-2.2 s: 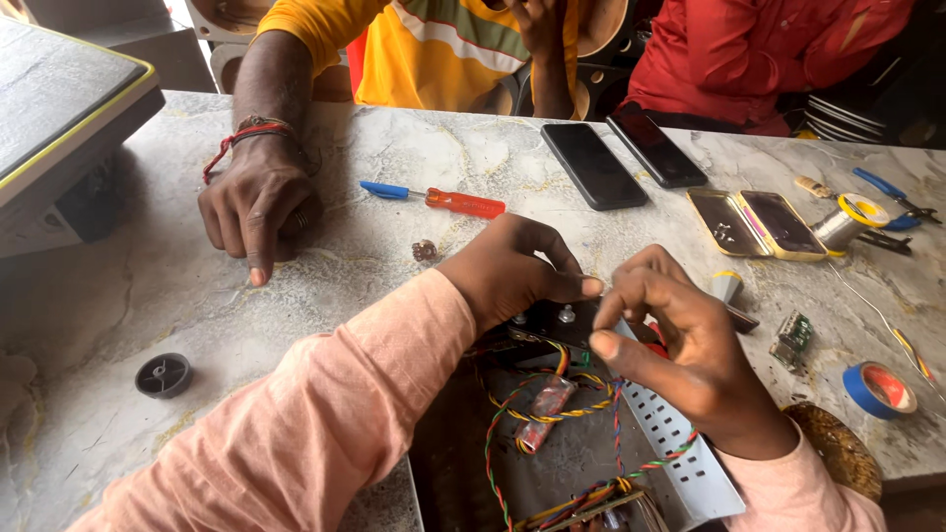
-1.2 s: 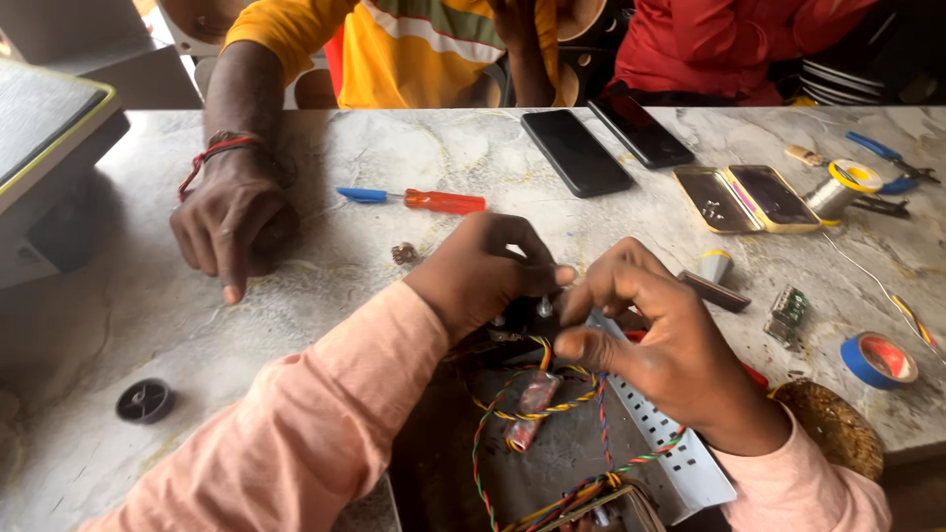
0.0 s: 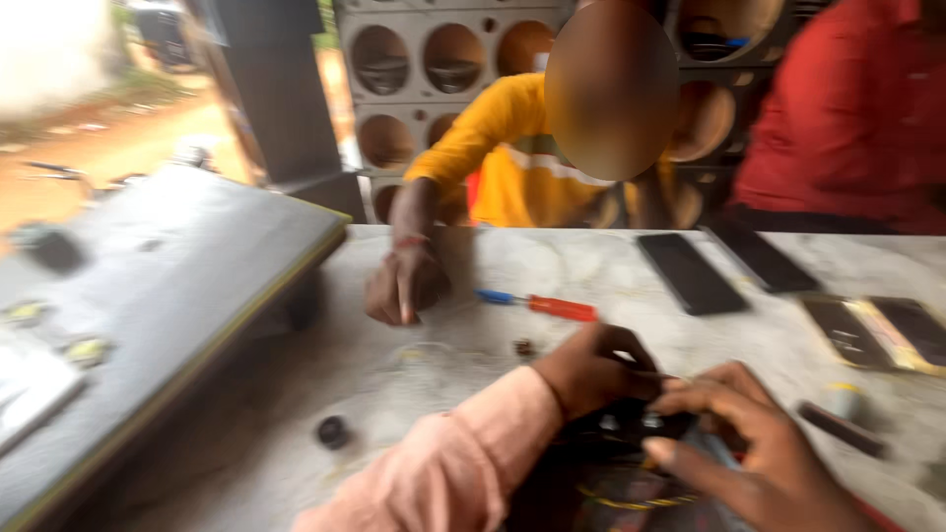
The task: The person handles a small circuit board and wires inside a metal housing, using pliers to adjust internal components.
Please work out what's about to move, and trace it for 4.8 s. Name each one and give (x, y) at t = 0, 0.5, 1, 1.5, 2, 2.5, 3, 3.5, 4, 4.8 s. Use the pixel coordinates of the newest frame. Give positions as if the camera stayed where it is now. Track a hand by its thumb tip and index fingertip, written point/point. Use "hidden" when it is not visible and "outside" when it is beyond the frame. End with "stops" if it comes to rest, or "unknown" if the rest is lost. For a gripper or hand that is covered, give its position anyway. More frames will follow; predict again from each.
black plate with potentiometers and wires: (628, 426) (637, 415) (632, 420) (637, 420) (638, 425) (670, 383) (660, 395) (670, 401) (675, 414) (677, 424)
red-handled needle-nose pliers: (828, 482) (828, 482) (828, 482) (828, 482) (828, 482) (828, 482) (828, 482) (780, 476) outside outside
small plastic-wrapped red circuit board: (644, 505) (644, 505) (644, 505) (644, 505) (644, 505) (672, 491) (664, 488) (645, 478) (644, 488) (644, 501)
left hand: (658, 392)/(652, 384) (670, 385)/(660, 379) (673, 380)/(654, 382) (673, 384)/(656, 386) (672, 379)/(654, 385) (687, 408)/(682, 371) (676, 448)/(680, 364) (671, 446)/(706, 385) (670, 465)/(693, 386) (664, 472)/(702, 360)
right hand: (670, 460)/(671, 423) (672, 455)/(675, 413) (669, 453)/(661, 410) (677, 454)/(676, 414) (680, 447)/(671, 417) (700, 409)/(702, 403) (705, 432)/(708, 414) (808, 497)/(781, 448) outside outside

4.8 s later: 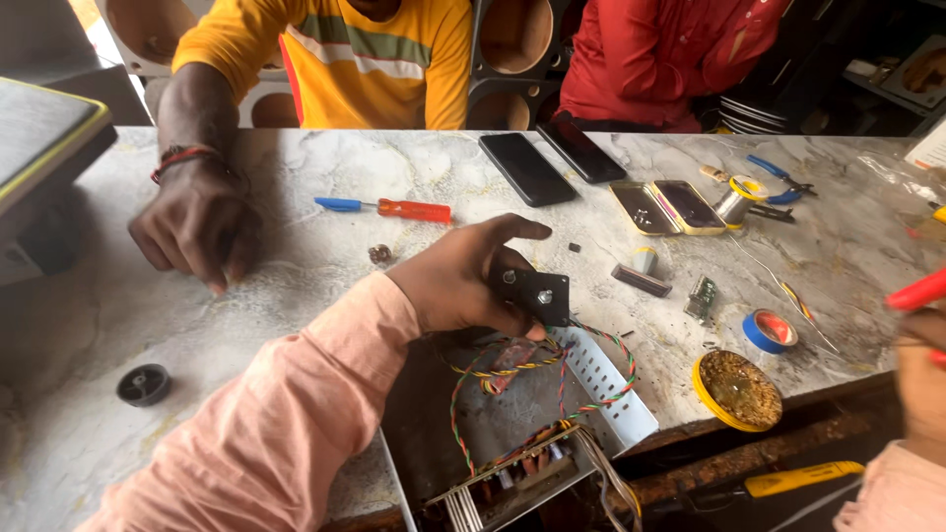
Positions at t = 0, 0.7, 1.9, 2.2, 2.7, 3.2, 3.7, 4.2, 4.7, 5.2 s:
black plate with potentiometers and wires: (532, 294) (544, 301) (552, 305) (566, 327) (569, 324) (567, 312) (571, 349) (570, 319) (550, 309) (568, 334)
red-handled needle-nose pliers: (919, 299) (646, 281) (659, 295) (680, 303) (658, 293) (652, 296) (665, 323) (667, 317) (651, 327) (658, 337)
small plastic-wrapped red circuit board: (507, 366) (509, 369) (502, 378) (504, 396) (496, 396) (496, 386) (502, 400) (498, 374) (496, 375) (506, 384)
left hand: (523, 336)/(551, 235) (532, 342)/(569, 299) (550, 352)/(576, 307) (551, 370)/(585, 326) (549, 365)/(581, 289) (552, 355)/(578, 308) (558, 390)/(588, 340) (554, 364)/(581, 280) (547, 349)/(557, 241) (561, 384)/(596, 287)
right hand: outside (714, 309)/(658, 243) (709, 311)/(679, 270) (719, 315)/(656, 252) (674, 308)/(621, 250) (674, 302)/(640, 264) (712, 344)/(644, 267) (719, 326)/(665, 277) (709, 354)/(660, 291) (711, 351)/(651, 295)

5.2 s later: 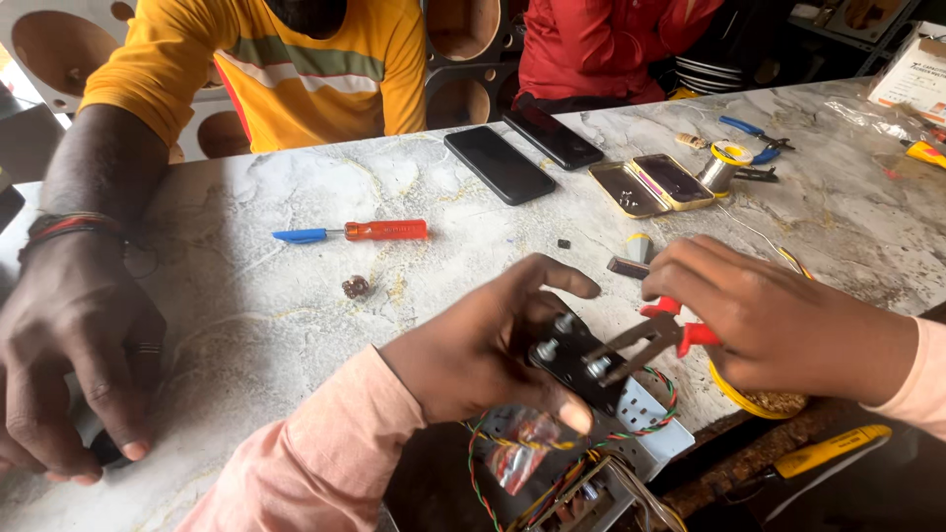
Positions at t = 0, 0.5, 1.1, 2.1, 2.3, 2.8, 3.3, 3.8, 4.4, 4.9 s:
black plate with potentiometers and wires: (576, 358) (580, 365) (568, 344) (578, 341) (605, 347) (608, 342) (584, 339) (622, 309) (550, 344) (526, 322)
red-handled needle-nose pliers: (668, 331) (656, 337) (648, 330) (760, 342) (710, 296) (659, 319) (699, 347) stops
open metal housing: (540, 465) (540, 465) (540, 465) (526, 437) (546, 432) (532, 421) stops
small plastic-wrapped red circuit board: (520, 451) (519, 461) (511, 445) (559, 421) (575, 433) (590, 422) (603, 412) hidden hidden (544, 413)
left hand: (579, 419)/(597, 296) (572, 419)/(586, 289) (582, 399)/(536, 286) (567, 372)/(606, 315) (571, 389)/(624, 306) (635, 387)/(577, 364) (594, 384)/(563, 322) (631, 369)/(542, 294) (528, 347)/(506, 326) (501, 333)/(478, 305)
right hand: (728, 339)/(655, 288) (709, 340)/(647, 295) (707, 345)/(653, 299) (802, 369)/(827, 307) (695, 311)/(697, 292) (637, 321)/(632, 318) outside (653, 326)/(657, 285) (562, 345)/(558, 325) (565, 314)/(566, 297)

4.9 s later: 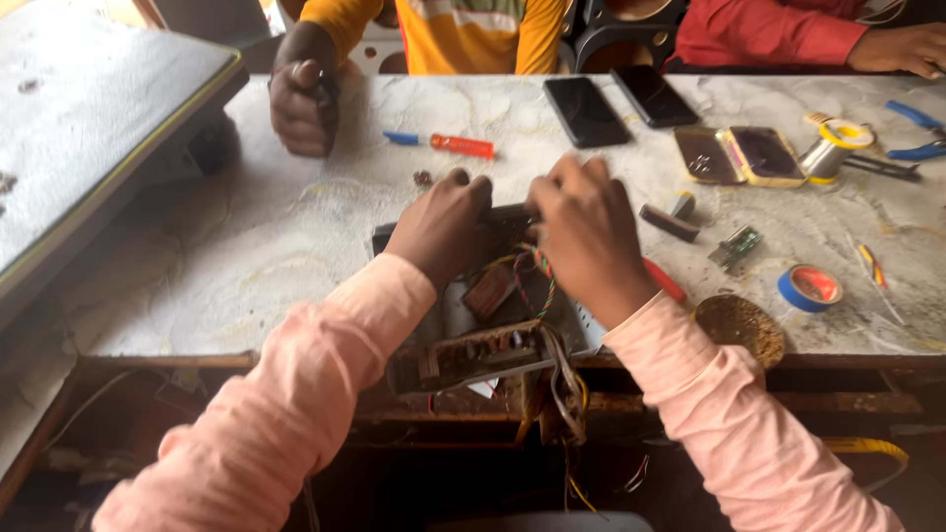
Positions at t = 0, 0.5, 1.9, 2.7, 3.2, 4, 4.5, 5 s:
black plate with potentiometers and wires: (510, 225) (512, 217) (506, 228) (500, 238) (497, 251) (506, 282) (441, 446) (435, 419)
red-handled needle-nose pliers: (655, 276) (655, 276) (655, 276) (655, 276) (592, 276) (741, 411) outside (557, 507)
small plastic-wrapped red circuit board: (491, 290) (491, 290) (491, 290) hidden hidden hidden (407, 454) (437, 395)
left hand: (493, 232)/(480, 204) (486, 224)/(482, 210) (475, 231)/(465, 198) (480, 254)/(469, 234) (468, 245)/(459, 223) (497, 311)/(459, 310) (479, 460)/(412, 421) (482, 453)/(427, 393)
right hand: (543, 227)/(537, 206) (533, 228)/(525, 191) (534, 239)/(542, 228) (523, 254)/(522, 238) (600, 257)/(626, 234) (774, 434)/(710, 401) outside (576, 529)/(554, 457)

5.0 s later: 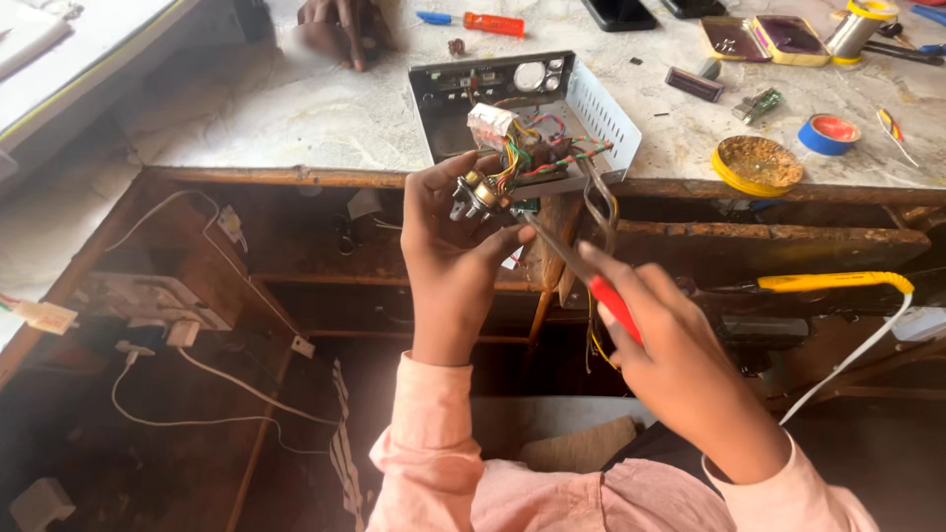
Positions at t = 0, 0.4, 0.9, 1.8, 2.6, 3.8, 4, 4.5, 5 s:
black plate with potentiometers and wires: (480, 195) (476, 206) (496, 210) (494, 211) (501, 213) (521, 215) (514, 210) (494, 208) (506, 217)
red-handled needle-nose pliers: (594, 281) (575, 269) (592, 267) (597, 278) (599, 277) (596, 289) (588, 293) (677, 269) (606, 305)
small plastic-wrapped red circuit board: (492, 124) (476, 135) (492, 139) (484, 139) (493, 142) (509, 173) (505, 166) (488, 157) (490, 162)
left hand: (524, 233)/(474, 167) (524, 227)/(465, 181) (520, 232)/(478, 157) (495, 211)/(482, 160) (521, 229)/(500, 168) (504, 230)/(504, 187) (509, 226)/(496, 190) (476, 217)/(467, 191) (473, 219)/(474, 194)
right hand: (609, 322)/(590, 246) (614, 309)/(587, 239) (596, 285)/(620, 272) (626, 311)/(608, 259) (625, 305)/(612, 252) (602, 309)/(613, 277) (584, 311)/(601, 291) (637, 283)/(643, 291) (602, 333)/(607, 307)

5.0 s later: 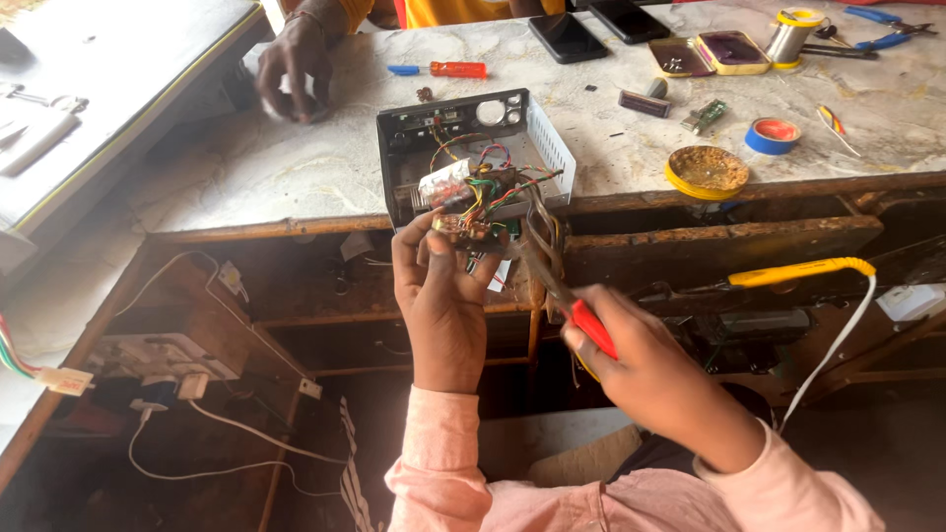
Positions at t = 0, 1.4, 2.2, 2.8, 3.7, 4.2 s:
black plate with potentiometers and wires: (466, 232) (477, 236) (481, 228) (478, 236) (480, 227) (508, 229)
red-handled needle-nose pliers: (572, 306) (560, 309) (532, 337) (534, 345) (541, 330) (557, 337)
small plastic-wrapped red circuit board: (446, 183) (456, 196) (471, 200) hidden hidden hidden
left hand: (434, 237)/(435, 214) (478, 251)/(457, 203) (462, 244)/(470, 198) (453, 244)/(465, 203) (485, 265)/(471, 217) (511, 265)/(497, 216)
right hand: (570, 333)/(574, 308) (556, 330)/(565, 311) (516, 368)/(525, 366) (518, 362)/(502, 367) (563, 363)/(560, 297) (534, 368)/(556, 333)

